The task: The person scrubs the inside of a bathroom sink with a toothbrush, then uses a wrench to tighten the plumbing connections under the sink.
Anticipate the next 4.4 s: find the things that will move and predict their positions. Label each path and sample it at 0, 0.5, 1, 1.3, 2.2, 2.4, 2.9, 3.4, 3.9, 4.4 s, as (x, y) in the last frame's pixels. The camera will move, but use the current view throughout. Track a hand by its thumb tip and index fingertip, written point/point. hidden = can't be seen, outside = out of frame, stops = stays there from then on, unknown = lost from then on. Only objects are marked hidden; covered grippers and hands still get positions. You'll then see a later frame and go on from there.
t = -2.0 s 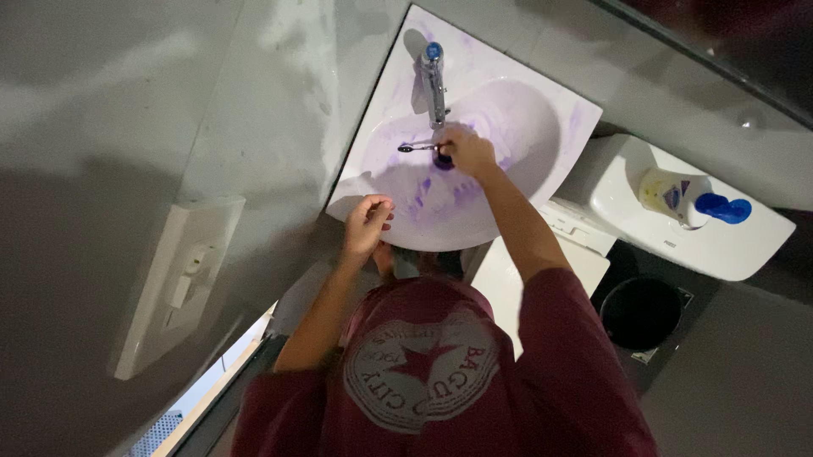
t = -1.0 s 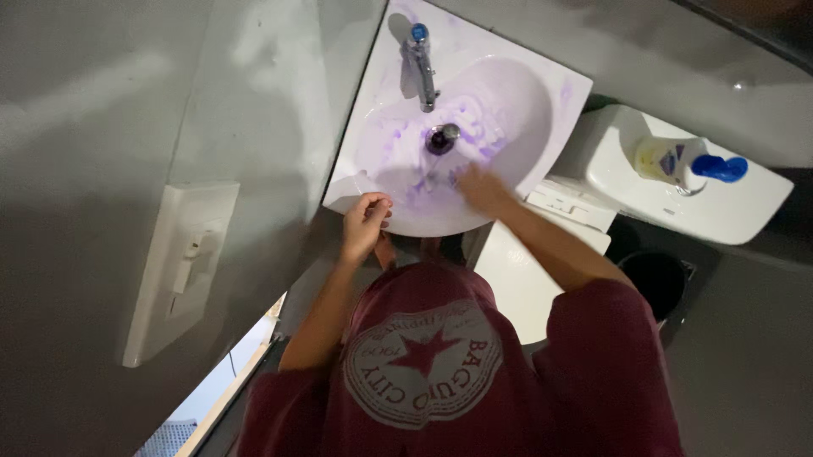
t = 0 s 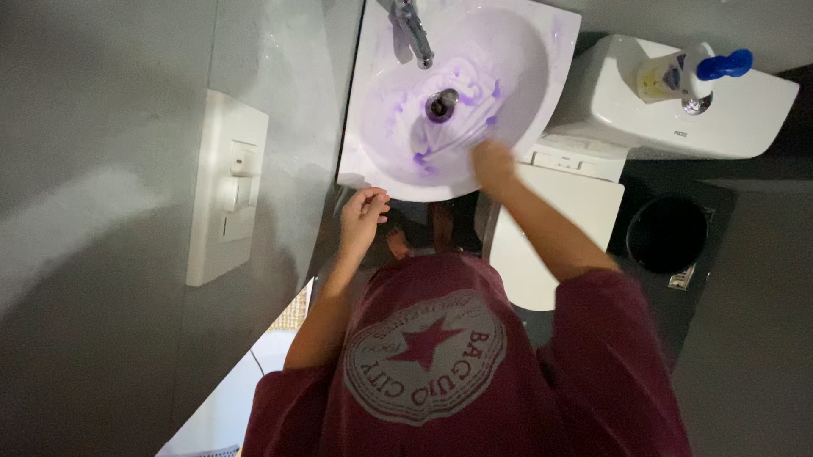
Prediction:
black and white toothbrush: (421, 170) (422, 164) (445, 132) (441, 118) (505, 120) (498, 120) (489, 120) (459, 132) (438, 142) (440, 149)
round metal drain stopper: (447, 98) (447, 98) (447, 98) (447, 98) hidden hidden (440, 85) (433, 105) (420, 120) (416, 121)
left hand: (380, 197)/(384, 193) (385, 196)/(389, 194) (381, 195)/(384, 192) (370, 194)/(373, 191) (438, 107)/(438, 91) (437, 104)/(436, 103) (439, 96)/(437, 90) (433, 103)/(437, 100) (422, 118)/(426, 116) (411, 116)/(412, 108)
right hand: (471, 163)/(480, 161) (444, 167)/(447, 165) (454, 154)/(451, 151) (445, 132)/(448, 124) (506, 134)/(510, 119) (501, 136)/(505, 121) (493, 136)/(494, 124) (468, 148)/(467, 131) (448, 162)/(445, 143) (450, 172)/(449, 152)

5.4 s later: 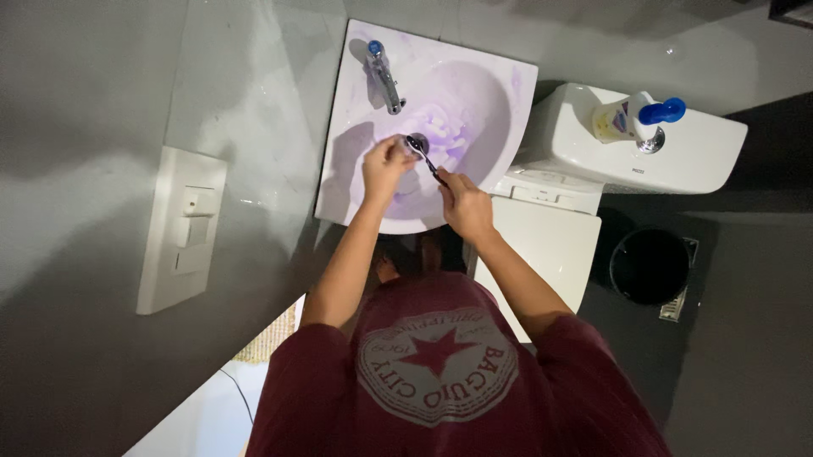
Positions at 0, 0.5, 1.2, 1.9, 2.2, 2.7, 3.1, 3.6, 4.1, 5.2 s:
left hand: (401, 144)/(404, 138) (401, 145)/(397, 133) (406, 153)/(406, 141) (406, 150)/(400, 139) (407, 146)/(407, 137) (396, 136)/(413, 142) (385, 133)/(412, 131) (385, 136)/(409, 131) (386, 139)/(413, 134) (382, 144)/(401, 143)

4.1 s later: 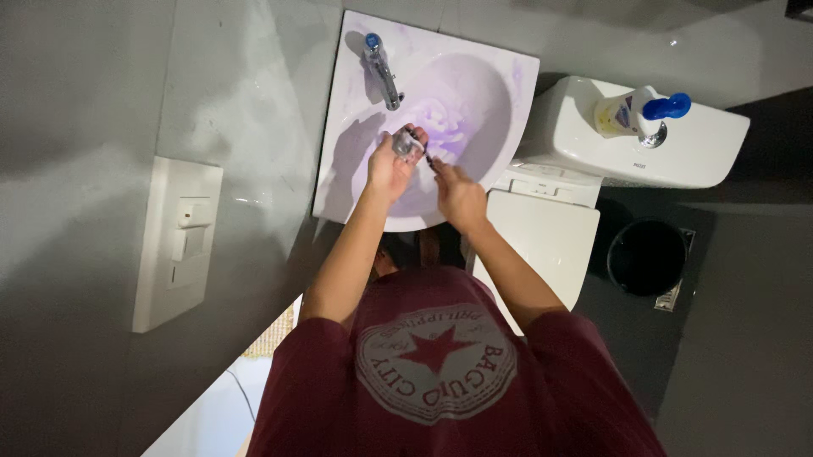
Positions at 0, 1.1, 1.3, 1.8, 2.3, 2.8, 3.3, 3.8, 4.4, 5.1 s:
black and white toothbrush: (428, 157) (419, 166) (415, 168) (446, 138) (433, 123) (433, 134) (432, 152) (434, 137) (437, 128) (424, 120)
round metal drain stopper: (403, 143) (396, 142) (392, 143) (358, 159) (348, 176) (346, 176) (348, 175) (349, 176) (353, 177) (358, 181)
left hand: (384, 131)/(412, 126) (381, 136)/(400, 135) (382, 137)/(401, 130) (343, 138)/(360, 151) (335, 161)/(351, 168) (332, 161)/(349, 168) (335, 160)/(352, 168) (338, 161)/(352, 169) (342, 161)/(352, 169) (348, 169)/(357, 171)
right hand: (438, 178)/(435, 160) (430, 186)/(426, 168) (424, 189)/(422, 168) (454, 149)/(449, 140) (441, 136)/(436, 128) (444, 130)/(436, 126) (444, 146)/(432, 144) (441, 139)/(436, 138) (450, 127)/(442, 129) (437, 129)/(441, 127)

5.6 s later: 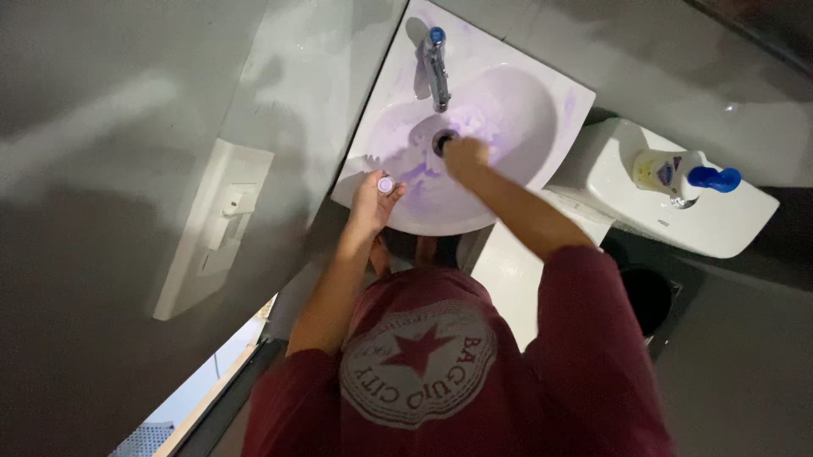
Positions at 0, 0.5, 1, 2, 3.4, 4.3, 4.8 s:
right hand: (458, 153)/(460, 153) (455, 145)/(456, 144) (478, 132)/(479, 132) (454, 144)/(454, 145) (470, 128)/(476, 123) (472, 135)/(472, 131) (449, 142)/(450, 142)

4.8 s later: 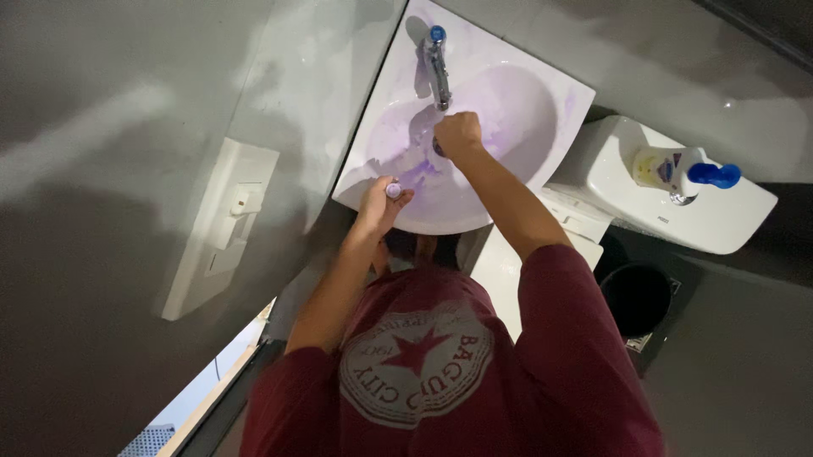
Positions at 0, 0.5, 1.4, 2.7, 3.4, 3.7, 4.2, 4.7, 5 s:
black and white toothbrush: hidden hidden (462, 155) (448, 144) (453, 139) (441, 145) hidden hidden hidden
round metal drain stopper: (394, 189) (389, 164) (412, 84) (405, 103) stops
left hand: (388, 176)/(395, 180) (391, 163)/(393, 155) (407, 102)/(404, 93) (390, 184)/(394, 174) (386, 190)/(389, 182) (388, 194)/(392, 183) (386, 193)/(389, 184) (385, 198)/(386, 191) (378, 197)/(383, 192)
right hand: (447, 140)/(449, 140) (448, 145)/(449, 147) (473, 166)/(474, 164) (458, 138)/(461, 133) (467, 135)/(470, 136) (454, 134)/(452, 136) (456, 151)/(459, 151) (441, 145)/(441, 145) (452, 153)/(449, 149)

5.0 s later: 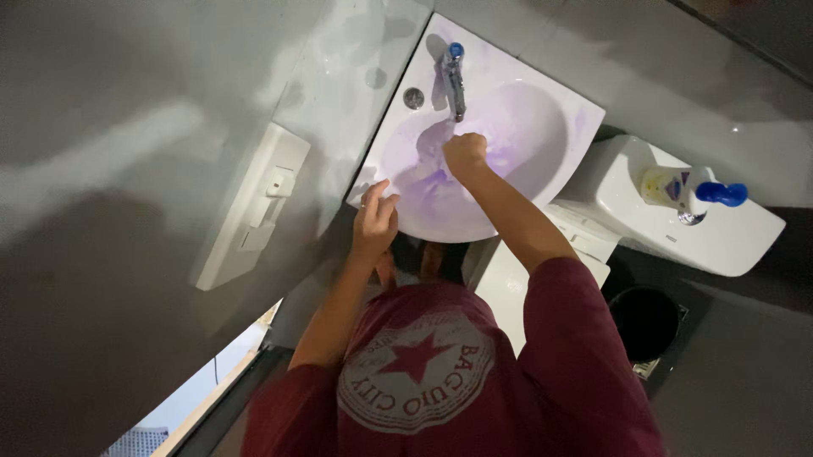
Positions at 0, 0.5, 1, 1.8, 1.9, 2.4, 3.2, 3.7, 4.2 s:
black and white toothbrush: hidden (455, 152) (439, 172) (410, 210) (399, 199) (401, 206) (427, 236) (455, 217) (474, 224)
left hand: (388, 202)/(393, 196) (390, 200)/(394, 195) (395, 206)/(398, 199) (360, 234)/(364, 223) (364, 235)/(367, 224) (363, 240)/(364, 226) (381, 228)/(381, 221) (414, 241)/(421, 236) (405, 251)/(412, 247)
right hand: (462, 163)/(459, 159) (464, 148)/(467, 145) (469, 154)/(468, 154) (423, 217)/(415, 207) (418, 209)/(411, 201) (412, 211)/(410, 207) (431, 250)/(432, 244) (458, 231)/(463, 227) (456, 230)/(464, 234)

